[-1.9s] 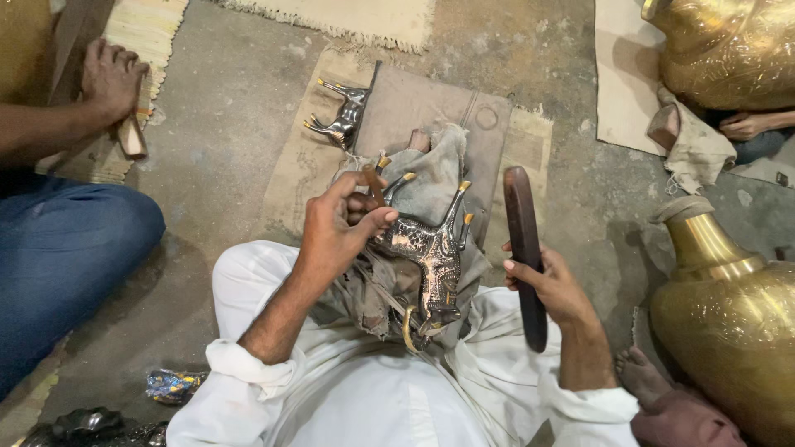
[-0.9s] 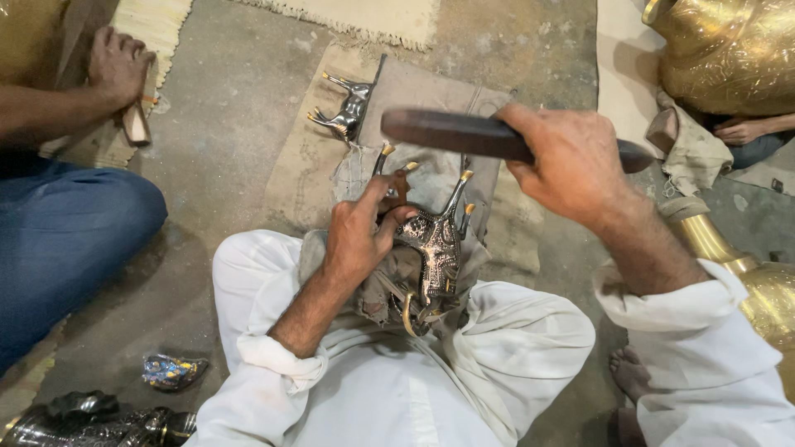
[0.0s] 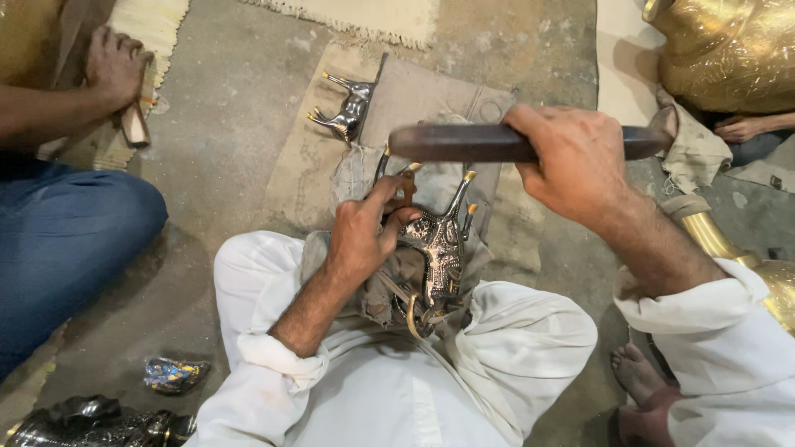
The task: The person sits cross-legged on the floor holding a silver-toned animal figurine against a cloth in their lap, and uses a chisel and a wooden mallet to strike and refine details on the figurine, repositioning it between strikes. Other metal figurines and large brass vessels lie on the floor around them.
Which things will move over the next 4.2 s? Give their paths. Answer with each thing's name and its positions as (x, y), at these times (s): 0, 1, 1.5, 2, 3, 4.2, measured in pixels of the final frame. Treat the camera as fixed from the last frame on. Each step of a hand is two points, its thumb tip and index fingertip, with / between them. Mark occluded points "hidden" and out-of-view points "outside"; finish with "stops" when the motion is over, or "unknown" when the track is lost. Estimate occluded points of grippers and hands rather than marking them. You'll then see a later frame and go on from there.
dark wooden mallet stick: (528, 143) (524, 154) (548, 149) (547, 152) (541, 157) (573, 174)
small brown chisel: (407, 191) (417, 184) (417, 183) (420, 183) (420, 174) (445, 191)
left hand: (414, 211)/(404, 181) (423, 207)/(417, 171) (425, 203)/(413, 176) (425, 204)/(413, 176) (427, 196)/(422, 166) (436, 214)/(443, 183)
right hand: (526, 150)/(518, 126) (519, 173)/(520, 142) (547, 163)/(537, 137) (544, 167)/(537, 140) (525, 182)/(540, 161) (546, 181)/(565, 166)

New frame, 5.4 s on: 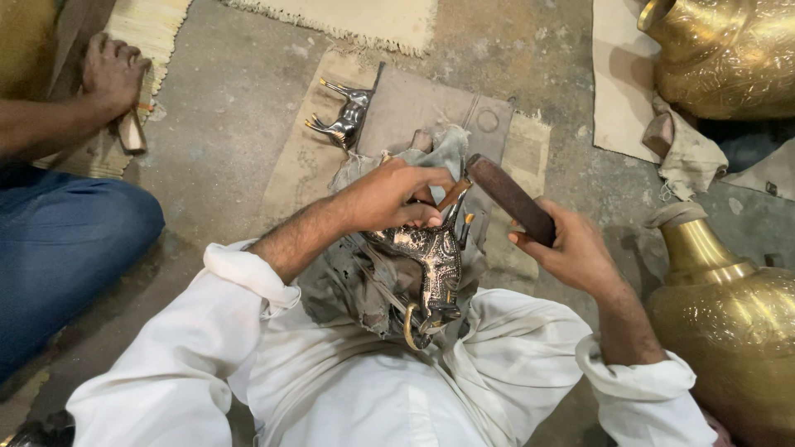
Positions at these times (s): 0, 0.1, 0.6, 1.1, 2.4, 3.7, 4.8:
dark wooden mallet stick: (537, 223) (541, 223) (561, 218) (578, 214) (515, 271) (571, 260) (508, 288)
small brown chisel: (450, 197) (452, 200) (454, 203) (455, 207) (458, 220) (459, 228) (422, 197)
left hand: (441, 223)/(447, 196) (442, 227)/(454, 196) (439, 231)/(458, 197) (438, 234)/(463, 201) (437, 241)/(467, 212) (438, 247)/(455, 226) (424, 224)/(426, 181)
right hand: (512, 240)/(527, 223) (517, 233)/(534, 218) (533, 222)/(554, 213) (547, 215)/(563, 208) (490, 276)/(497, 264) (539, 250)/(553, 247) (481, 296)/(489, 281)

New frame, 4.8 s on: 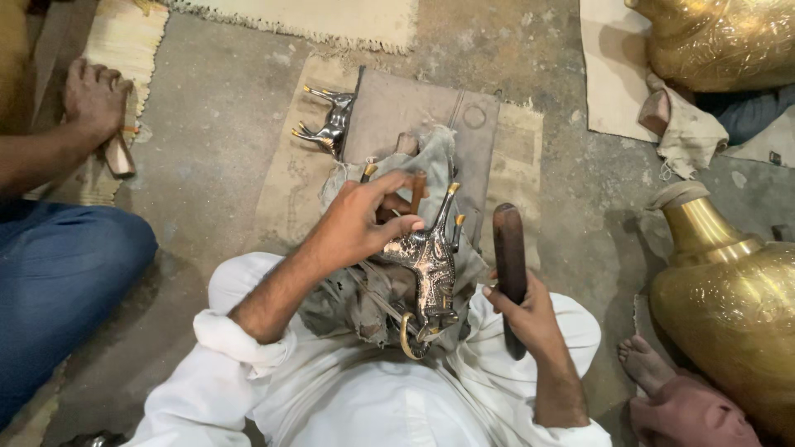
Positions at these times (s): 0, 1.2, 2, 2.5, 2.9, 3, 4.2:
dark wooden mallet stick: (512, 279) (528, 176) (562, 158) (528, 190) (537, 185) (538, 184) (570, 180)
left hand: (420, 225)/(419, 181) (415, 214)/(411, 187) (419, 216)/(413, 184) (418, 229)/(413, 200) (420, 228)/(416, 200) (422, 227)/(418, 198) (421, 226)/(420, 194)
right hand: (484, 290)/(492, 274) (525, 189)/(518, 154) (532, 169)/(550, 143) (517, 203)/(521, 180) (532, 190)/(537, 176) (533, 187)/(535, 176) (541, 179)/(560, 161)

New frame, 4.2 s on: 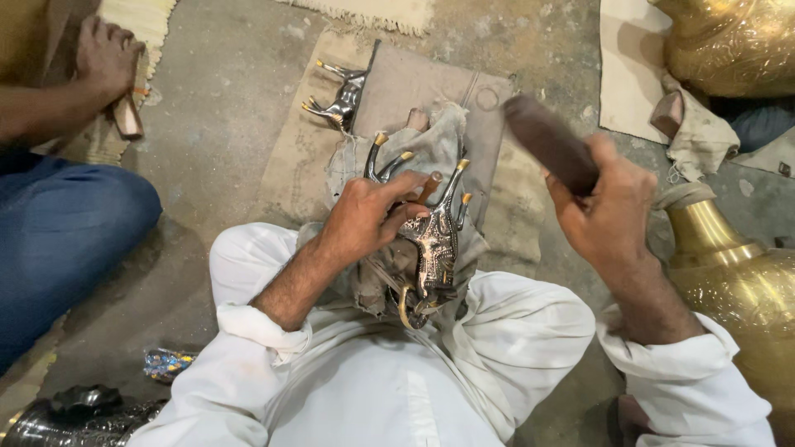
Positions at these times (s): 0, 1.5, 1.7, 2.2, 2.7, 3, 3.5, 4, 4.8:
dark wooden mallet stick: (579, 174) (545, 248) (549, 245) (544, 257) (547, 274) (568, 260) (552, 252) (563, 251) (477, 299)
small brown chisel: (426, 191) (451, 215) (455, 216) (450, 217) (442, 220) (447, 220) (446, 223) (452, 221) (339, 131)
left hand: (425, 211)/(427, 178) (436, 230)/(452, 208) (439, 232)/(451, 209) (430, 234)/(447, 213) (423, 232)/(452, 216) (427, 233)/(451, 214) (432, 234)/(455, 217) (431, 233)/(458, 216) (355, 140)/(347, 124)
right hand: (550, 170)/(570, 153) (536, 254)/(547, 234) (538, 252)/(548, 232) (535, 265)/(545, 241) (516, 257)/(534, 261) (546, 251)/(569, 233) (542, 260)/(548, 238) (553, 257)/(564, 233) (445, 303)/(461, 288)

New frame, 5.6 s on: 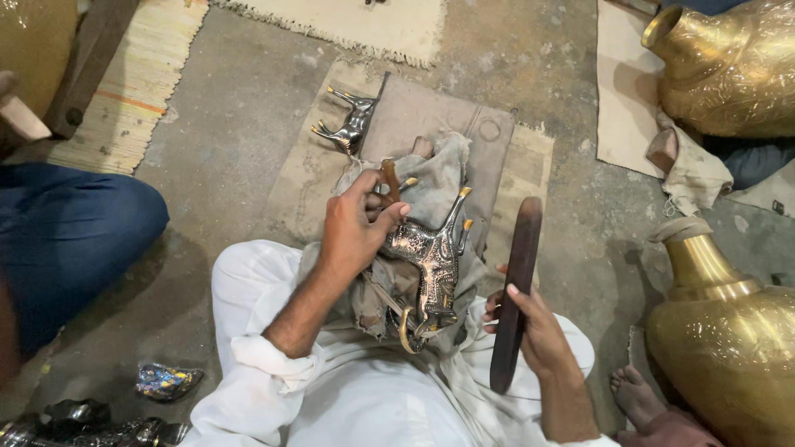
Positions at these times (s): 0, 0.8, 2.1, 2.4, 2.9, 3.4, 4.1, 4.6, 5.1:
dark wooden mallet stick: (515, 294) (518, 134) (528, 152) (505, 140) (502, 119) (507, 110) (526, 220) (533, 215) (559, 188)
small brown chisel: (393, 184) (409, 186) (405, 188) (404, 191) (404, 191) (403, 192) (432, 195) (441, 200) (438, 196)
left hand: (406, 207)/(391, 189) (421, 203)/(401, 182) (420, 213)/(396, 200) (424, 209)/(398, 192) (419, 211)/(396, 199) (420, 209)/(396, 197) (436, 219)/(432, 183) (438, 224)/(436, 192) (440, 220)/(432, 188)
right hand: (512, 292)/(502, 277) (509, 158)/(497, 123) (522, 173)/(512, 138) (507, 156)/(492, 119) (505, 137)/(486, 106) (504, 130)/(494, 92) (503, 246)/(511, 231) (510, 229)/(528, 212) (542, 198)/(548, 174)

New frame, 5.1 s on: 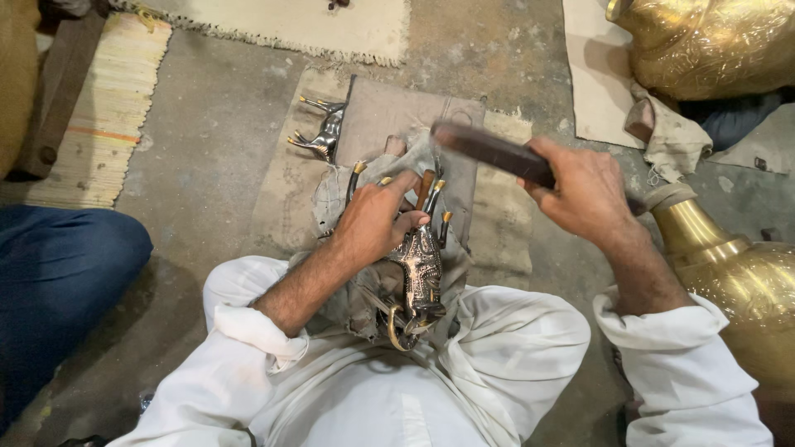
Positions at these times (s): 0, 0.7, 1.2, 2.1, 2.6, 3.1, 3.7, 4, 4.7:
dark wooden mallet stick: (540, 170) (539, 178) (538, 181) (528, 201) (534, 196) (528, 189) (528, 203) (530, 199) (535, 214)
left hand: (427, 215)/(415, 185) (428, 217)/(423, 185) (429, 220)/(423, 190) (426, 225)/(428, 192) (427, 225)/(429, 192) (425, 219)/(427, 190) (422, 224)/(428, 191) stops
right hand: (525, 182)/(528, 158) (527, 191)/(529, 167) (529, 191)/(532, 175) (519, 213)/(524, 194) (513, 212)/(525, 200) (515, 211)/(525, 194) (519, 216)/(525, 201) (513, 212)/(526, 198) (512, 225)/(526, 206)

